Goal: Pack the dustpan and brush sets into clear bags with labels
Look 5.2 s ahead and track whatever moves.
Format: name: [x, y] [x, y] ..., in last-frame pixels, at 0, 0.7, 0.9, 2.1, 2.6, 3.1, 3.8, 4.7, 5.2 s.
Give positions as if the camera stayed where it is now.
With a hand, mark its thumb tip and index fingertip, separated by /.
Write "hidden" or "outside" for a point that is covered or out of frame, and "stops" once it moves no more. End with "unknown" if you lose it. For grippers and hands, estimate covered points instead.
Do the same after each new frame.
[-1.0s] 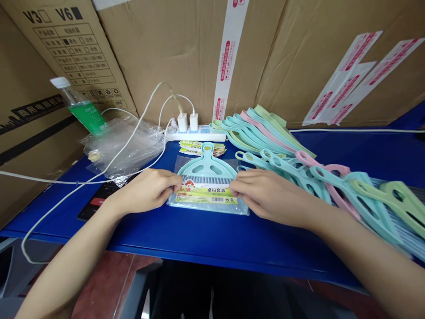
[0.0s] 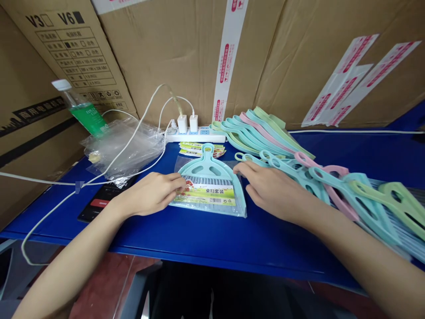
left hand: [175, 190]/[180, 197] [175, 187]/[178, 197] [177, 188]/[179, 199] [185, 186]/[184, 187] [181, 177]/[175, 184] [179, 187]/[177, 186] [176, 190]/[177, 186] [176, 193]/[174, 189] [176, 194]/[173, 190]
right hand: [251, 180]/[235, 179] [246, 177]/[236, 174] [249, 176]/[236, 169] [235, 178]/[230, 183] [243, 168]/[235, 172] [231, 184]/[223, 184] [218, 202]/[210, 205] [238, 196]/[245, 206] [237, 194]/[250, 199]

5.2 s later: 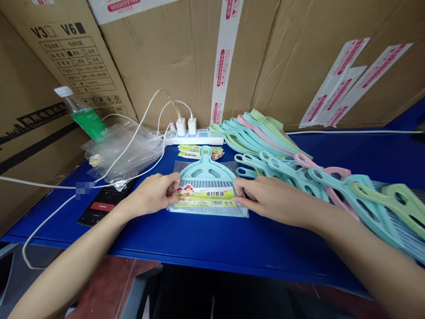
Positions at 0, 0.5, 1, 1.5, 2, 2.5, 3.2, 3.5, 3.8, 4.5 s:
left hand: [175, 196]/[172, 192] [173, 197]/[171, 195] [175, 200]/[169, 197] [175, 200]/[169, 197] [171, 199]/[168, 197] [174, 198]/[167, 196] [172, 193]/[165, 195] [177, 180]/[163, 188] [184, 187]/[179, 197] [189, 200]/[193, 198]
right hand: [235, 196]/[248, 201] [239, 197]/[248, 205] [246, 203]/[250, 209] [245, 202]/[250, 206] [245, 200]/[247, 204] [245, 200]/[247, 204] [244, 198]/[251, 202] [245, 198]/[252, 202] [241, 191]/[250, 198] [220, 201]/[234, 213]

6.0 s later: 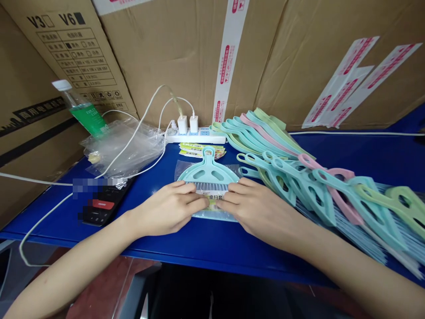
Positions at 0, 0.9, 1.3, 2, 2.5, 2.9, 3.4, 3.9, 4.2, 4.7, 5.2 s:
left hand: [195, 208]/[205, 207] [190, 201]/[203, 201] [193, 205]/[204, 205] [196, 203]/[206, 205] [194, 203]/[208, 201] [190, 203]/[197, 206] [178, 205]/[183, 204] [185, 195]/[184, 197] [188, 201]/[186, 200] [185, 194]/[186, 197] [180, 195]/[202, 200]
right hand: [225, 203]/[219, 209] [226, 206]/[213, 206] [238, 199]/[233, 212] [225, 201]/[220, 208] [228, 200]/[222, 208] [238, 197]/[241, 212] [243, 195]/[250, 212] [231, 197]/[235, 209] [226, 203]/[225, 208] [219, 201]/[206, 200] [226, 203]/[201, 203]

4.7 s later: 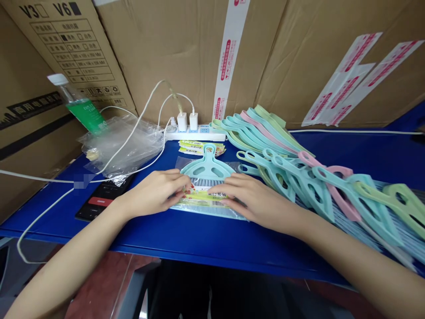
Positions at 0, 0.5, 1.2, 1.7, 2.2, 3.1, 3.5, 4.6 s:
left hand: [185, 191]/[186, 194] [180, 192]/[202, 197] [182, 194]/[202, 195] [175, 194]/[192, 197] [179, 192]/[175, 195] [181, 191]/[173, 195] [177, 194]/[170, 188] [176, 192]/[171, 189]
right hand: [219, 198]/[206, 197] [226, 200]/[201, 200] [225, 200]/[203, 197] [231, 200]/[207, 195] [249, 195]/[228, 204] [255, 194]/[240, 204] [256, 194]/[241, 204] [236, 197]/[244, 207]

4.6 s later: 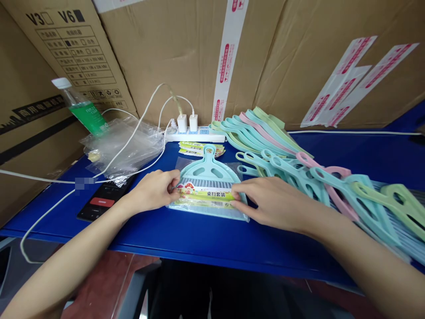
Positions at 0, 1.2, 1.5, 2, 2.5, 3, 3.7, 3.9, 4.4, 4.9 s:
left hand: [176, 193]/[171, 189] [188, 194]/[172, 191] [193, 195]/[181, 197] [189, 195]/[192, 192] [185, 194]/[202, 198] [192, 198]/[203, 202] [190, 197]/[202, 197] [191, 196]/[202, 196] [190, 195]/[201, 196] [195, 199]/[204, 199]
right hand: [235, 198]/[243, 207] [227, 194]/[228, 199] [215, 205]/[213, 197] [220, 199]/[203, 201] [223, 202]/[206, 199] [225, 203]/[209, 201] [226, 200]/[210, 202] [226, 200]/[211, 202] stops

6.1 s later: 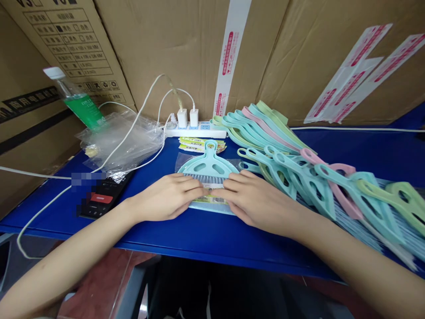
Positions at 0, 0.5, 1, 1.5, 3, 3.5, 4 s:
left hand: [194, 198]/[208, 196] [189, 195]/[203, 195] [189, 192]/[203, 195] [181, 186]/[199, 194] [162, 181]/[185, 189] [163, 182]/[184, 190] [162, 183]/[181, 190]
right hand: [227, 199]/[213, 199] [230, 197]/[217, 201] [231, 195]/[221, 201] [235, 196]/[227, 203] [255, 197]/[225, 196] [258, 197]/[230, 199] [260, 195]/[236, 200]

